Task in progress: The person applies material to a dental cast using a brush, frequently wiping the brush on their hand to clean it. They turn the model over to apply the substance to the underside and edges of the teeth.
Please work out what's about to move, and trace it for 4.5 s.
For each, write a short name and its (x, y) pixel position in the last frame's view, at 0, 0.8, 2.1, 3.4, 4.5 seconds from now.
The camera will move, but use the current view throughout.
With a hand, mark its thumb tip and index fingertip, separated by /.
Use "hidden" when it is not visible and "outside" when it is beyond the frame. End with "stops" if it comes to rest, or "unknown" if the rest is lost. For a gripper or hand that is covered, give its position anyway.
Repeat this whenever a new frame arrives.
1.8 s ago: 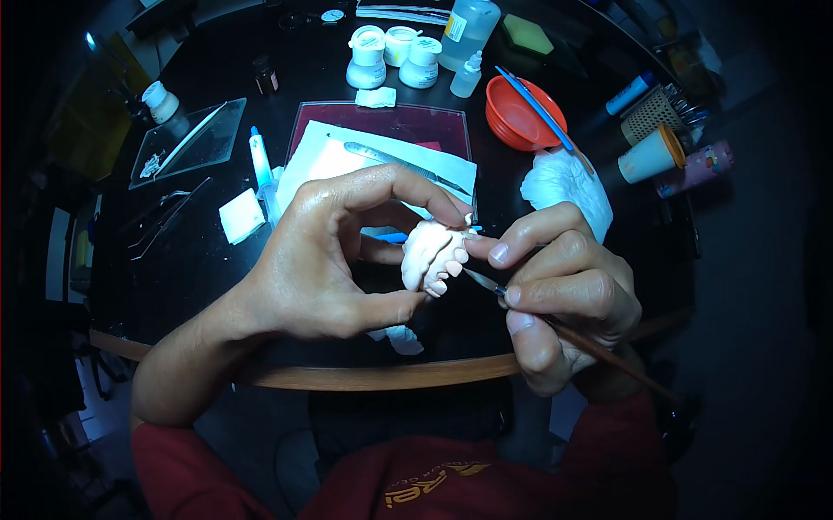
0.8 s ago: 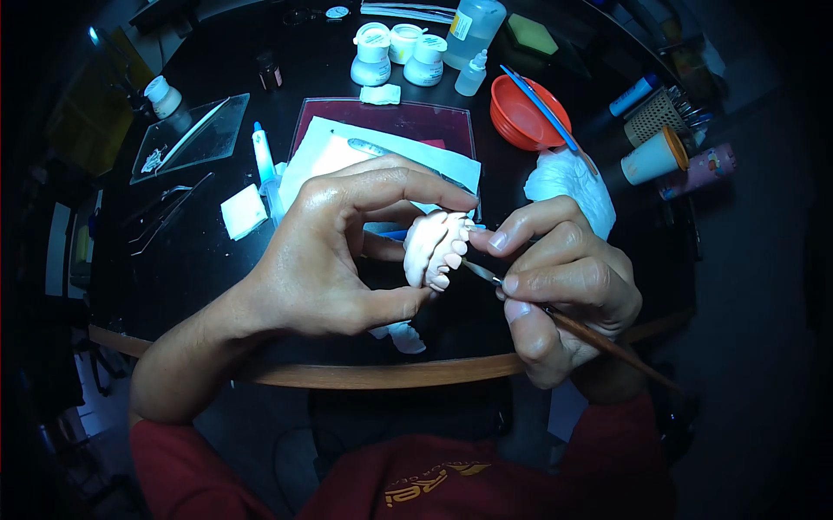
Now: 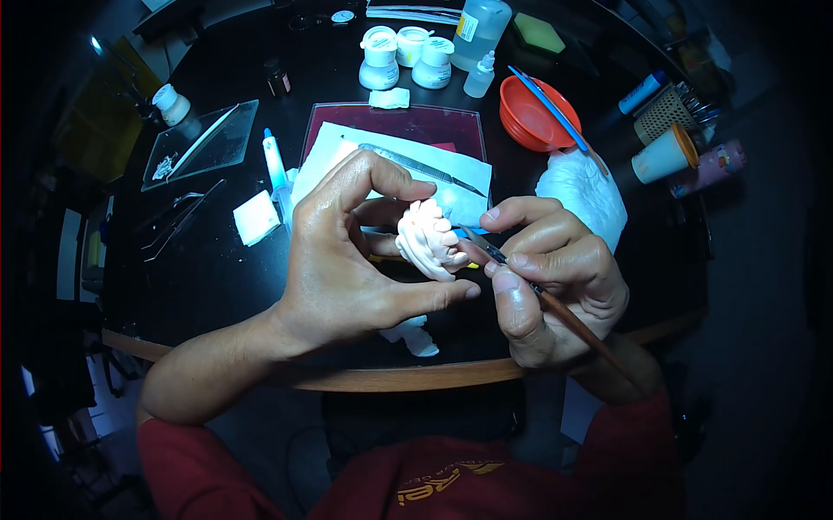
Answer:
wooden-handled brush: (556, 305) (556, 307) (560, 314) (565, 316) (559, 323)
left hand: (465, 284)/(428, 197) (465, 292)/(425, 200) (463, 291)/(428, 198) (449, 276)/(451, 182) (432, 274)/(458, 193)
right hand: (498, 278)/(519, 266) (502, 278)/(518, 272) (507, 284)/(526, 283) (512, 295)/(516, 274) (507, 295)/(504, 278)

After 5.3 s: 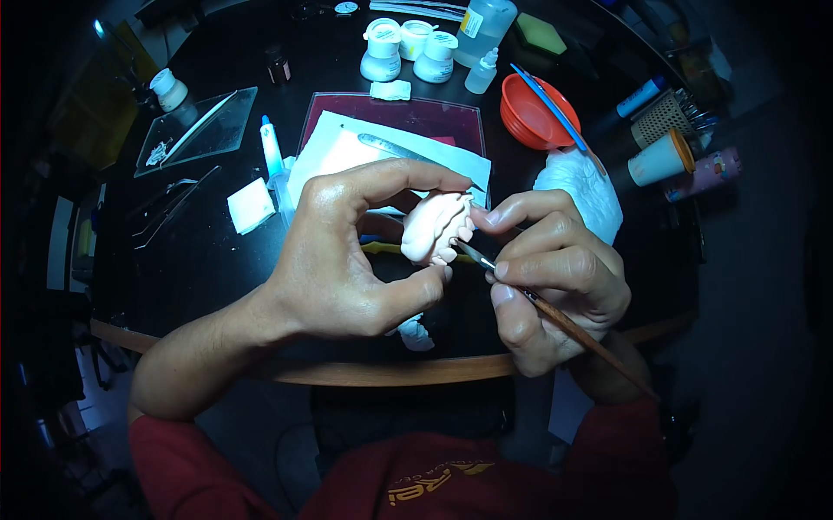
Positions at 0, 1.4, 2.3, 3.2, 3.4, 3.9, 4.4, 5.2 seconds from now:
right hand: (506, 287)/(503, 269) (504, 285)/(502, 272) (497, 293)/(497, 279) (504, 288)/(514, 289) (508, 292)/(512, 281) (503, 290)/(504, 277) (501, 294)/(502, 282) (508, 289)/(510, 277)

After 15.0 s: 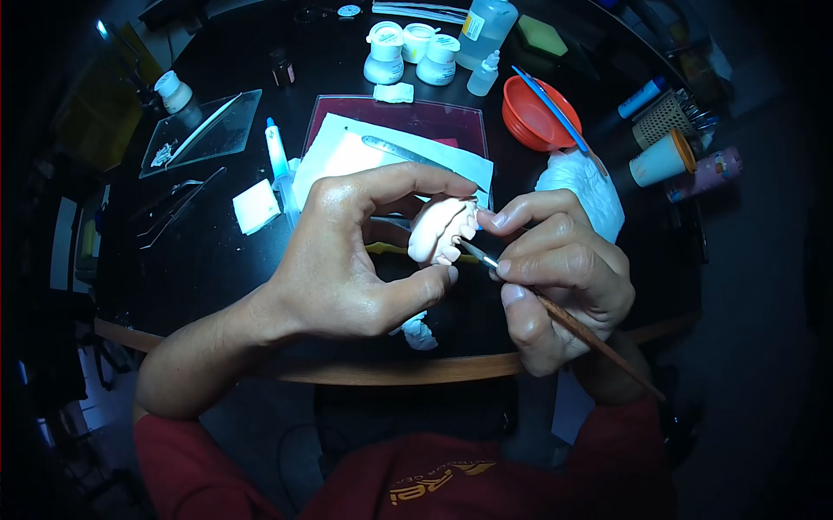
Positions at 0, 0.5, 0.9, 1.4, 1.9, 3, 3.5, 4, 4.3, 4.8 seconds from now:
pale plaster dental cast: (442, 230) (443, 231) (442, 231) (442, 231) (442, 232) (456, 253) stops
left hand: (440, 266)/(465, 191) (440, 266)/(467, 192) (440, 266)/(467, 193) (441, 270)/(466, 193) (441, 270)/(466, 193) (438, 248)/(482, 224) (441, 244)/(482, 216) (426, 229)/(489, 229) (424, 232)/(486, 231) (433, 236)/(491, 228)
right hand: (521, 286)/(514, 272) (516, 286)/(512, 277) (515, 286)/(507, 276) (519, 288)/(507, 276) (515, 282)/(510, 273) (522, 285)/(521, 277) (512, 270)/(506, 265) (501, 271)/(502, 266) (499, 270)/(502, 268) (505, 275)/(505, 271)

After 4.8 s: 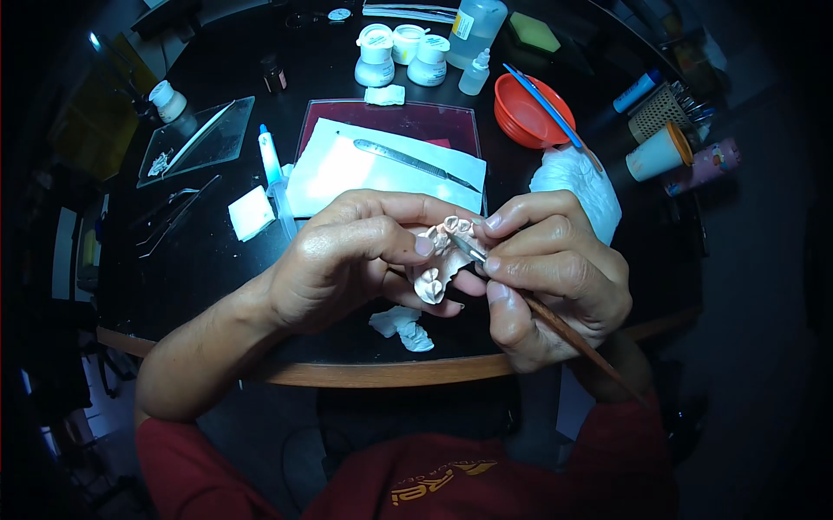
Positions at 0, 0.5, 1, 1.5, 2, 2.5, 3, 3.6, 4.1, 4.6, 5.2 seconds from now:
pale plaster dental cast: (441, 259) (468, 247) (470, 251) (475, 258) (473, 260) (473, 262) (472, 263) stops
wooden-handled brush: (549, 317) (567, 314) (559, 316) (564, 307) (564, 311) (569, 315) (576, 307) stops
left hand: (421, 239)/(482, 229) (459, 262)/(495, 193) (459, 272)/(494, 197) (452, 255)/(492, 210) (451, 264)/(486, 209) (459, 278)/(488, 208) (459, 277)/(491, 213) (432, 265)/(489, 219) stops
right hand: (496, 275)/(495, 272) (524, 285)/(520, 269) (517, 285)/(509, 276) (520, 275)/(513, 259) (518, 281)/(512, 265) (527, 289)/(518, 263) (584, 289)/(522, 263) (571, 277)/(521, 262) (557, 277)/(522, 267) (579, 277)/(527, 265) (562, 279)/(524, 271)

